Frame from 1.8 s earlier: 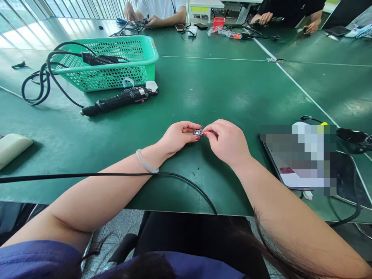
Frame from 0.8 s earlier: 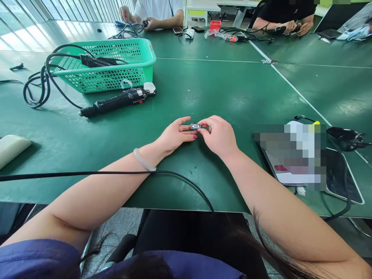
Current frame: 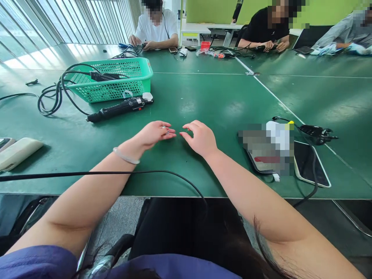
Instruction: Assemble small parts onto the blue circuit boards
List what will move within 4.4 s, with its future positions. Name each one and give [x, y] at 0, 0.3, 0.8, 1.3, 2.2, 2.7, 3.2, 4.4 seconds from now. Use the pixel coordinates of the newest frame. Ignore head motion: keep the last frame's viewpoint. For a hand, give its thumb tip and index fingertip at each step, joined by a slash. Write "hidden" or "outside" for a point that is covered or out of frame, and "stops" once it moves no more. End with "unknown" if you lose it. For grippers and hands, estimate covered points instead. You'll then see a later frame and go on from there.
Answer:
small blue circuit board: [166, 129] [124, 130] [116, 138] [138, 135] [180, 128] [184, 131] stops
left hand: [168, 130]/[171, 127] [128, 133]/[127, 131] [120, 139]/[118, 135] unknown
right hand: [182, 132]/[183, 129] [188, 129]/[186, 127] [187, 130]/[185, 127] [188, 131]/[184, 129] [208, 138]/[207, 140] [196, 140]/[196, 142] [194, 130]/[190, 129] [187, 130]/[190, 136]

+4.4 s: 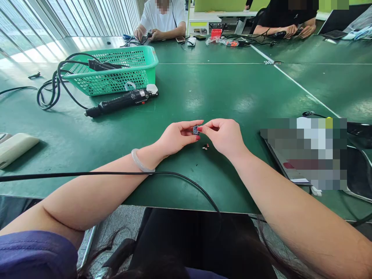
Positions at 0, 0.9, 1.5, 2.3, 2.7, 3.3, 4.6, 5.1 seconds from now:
left hand: [200, 138]/[203, 122] [201, 139]/[206, 123] [195, 126]/[199, 120] [199, 142]/[210, 128] [195, 140]/[208, 127] [197, 142]/[210, 132] [195, 130]/[199, 126] [201, 133]/[197, 131]
right hand: [198, 127]/[201, 133] [199, 127]/[202, 134] [213, 122]/[212, 127] [207, 129]/[202, 125] [207, 127]/[203, 125] [210, 130]/[208, 135] [208, 134]/[207, 138] [200, 126]/[202, 129]

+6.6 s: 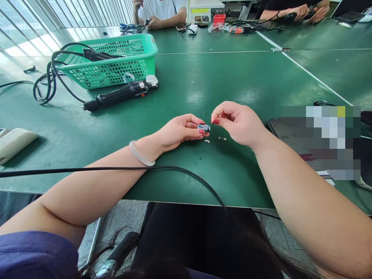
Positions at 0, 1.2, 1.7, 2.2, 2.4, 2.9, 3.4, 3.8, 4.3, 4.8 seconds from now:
small blue circuit board: [204, 128] [204, 125] [200, 121] [200, 127] stops
small rectangular metal frame: [223, 139] [223, 139] hidden hidden hidden [220, 138] [210, 129] [208, 136] stops
tiny silver metal piece: [207, 141] [207, 141] [204, 133] [201, 125] hidden hidden hidden hidden hidden hidden
right hand: [214, 120]/[213, 124] [213, 127]/[214, 129] [209, 135]/[209, 137] [203, 124]/[203, 127] [201, 126]/[201, 128] [221, 140]/[221, 138] [213, 129]/[210, 132] [216, 130]/[207, 129] [207, 133]/[207, 137] [212, 135]/[210, 138]

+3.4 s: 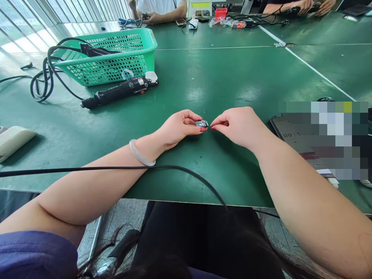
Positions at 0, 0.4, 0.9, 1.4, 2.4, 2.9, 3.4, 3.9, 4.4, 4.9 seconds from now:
small blue circuit board: [202, 123] [202, 123] [201, 123] [201, 124] [200, 125] [202, 125] [207, 120] [205, 118] [193, 118] [128, 110]
small rectangular metal frame: [210, 127] [208, 134] [206, 134] [207, 135] [202, 124] hidden hidden hidden hidden hidden
left hand: [204, 131]/[200, 121] [204, 130]/[199, 120] [204, 130]/[200, 120] [207, 131]/[200, 120] [205, 134]/[200, 122] [206, 133]/[200, 121] [202, 129]/[198, 109] [203, 129]/[202, 111] [200, 120]/[205, 119] [134, 115]/[132, 110]
right hand: [214, 126]/[211, 130] [217, 127]/[207, 126] [207, 130]/[207, 135] [212, 132]/[210, 135] [209, 122]/[206, 126] [206, 128]/[203, 123] [210, 123]/[209, 120] [209, 122]/[207, 119] [198, 124]/[199, 122] [201, 121]/[203, 120]

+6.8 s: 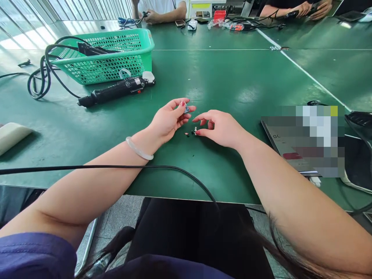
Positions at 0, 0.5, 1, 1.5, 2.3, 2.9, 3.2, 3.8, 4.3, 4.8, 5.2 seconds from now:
small blue circuit board: [186, 109] [188, 113] [189, 114] [194, 115] [197, 118] [196, 116] [187, 111] [195, 117] [198, 122] [197, 120] [187, 110]
left hand: [186, 103]/[189, 102] [189, 112]/[193, 107] [188, 116]/[194, 109] [197, 125]/[202, 112] [200, 128]/[207, 113] [200, 120]/[204, 111] [190, 115]/[194, 108] [196, 117]/[197, 114] [199, 121]/[203, 117] [198, 117]/[196, 115] [184, 108]/[184, 107]
right hand: [195, 133]/[192, 124] [199, 127]/[196, 130] [203, 125]/[197, 129] [197, 114]/[202, 118] [201, 114]/[202, 121] [199, 113]/[201, 123] [198, 130]/[197, 132] [201, 115]/[202, 119] [200, 116]/[202, 122] [199, 115]/[199, 121] [192, 129]/[190, 131]

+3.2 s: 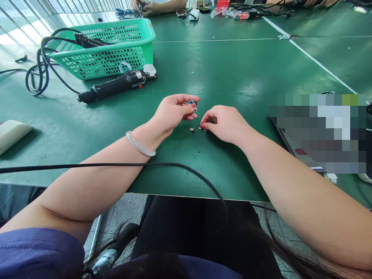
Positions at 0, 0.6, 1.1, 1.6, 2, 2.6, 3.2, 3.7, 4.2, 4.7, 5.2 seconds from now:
small blue circuit board: [192, 105] [201, 111] [204, 116] [203, 114] [192, 104] [192, 107] [200, 117] [199, 117] [194, 109] [198, 110] [198, 110]
small rectangular metal frame: [206, 130] [206, 130] [206, 130] [206, 130] [206, 130] [206, 130] [206, 130] [206, 130] [206, 129] [209, 122] [203, 130]
left hand: [195, 109]/[200, 102] [202, 111]/[203, 108] [206, 115]/[210, 110] [204, 111]/[202, 109] [189, 102]/[189, 101] [189, 104]/[190, 102] [205, 114]/[206, 115] [203, 117]/[205, 117] [192, 107]/[195, 105] stops
right hand: [203, 125]/[203, 127] [207, 108]/[208, 114] [206, 110]/[208, 117] [205, 109]/[205, 115] [197, 124]/[196, 127] [199, 121]/[196, 127] [210, 109]/[199, 117] [210, 108]/[198, 116] [211, 126]/[208, 129] [211, 122]/[207, 127] [209, 125]/[205, 129]

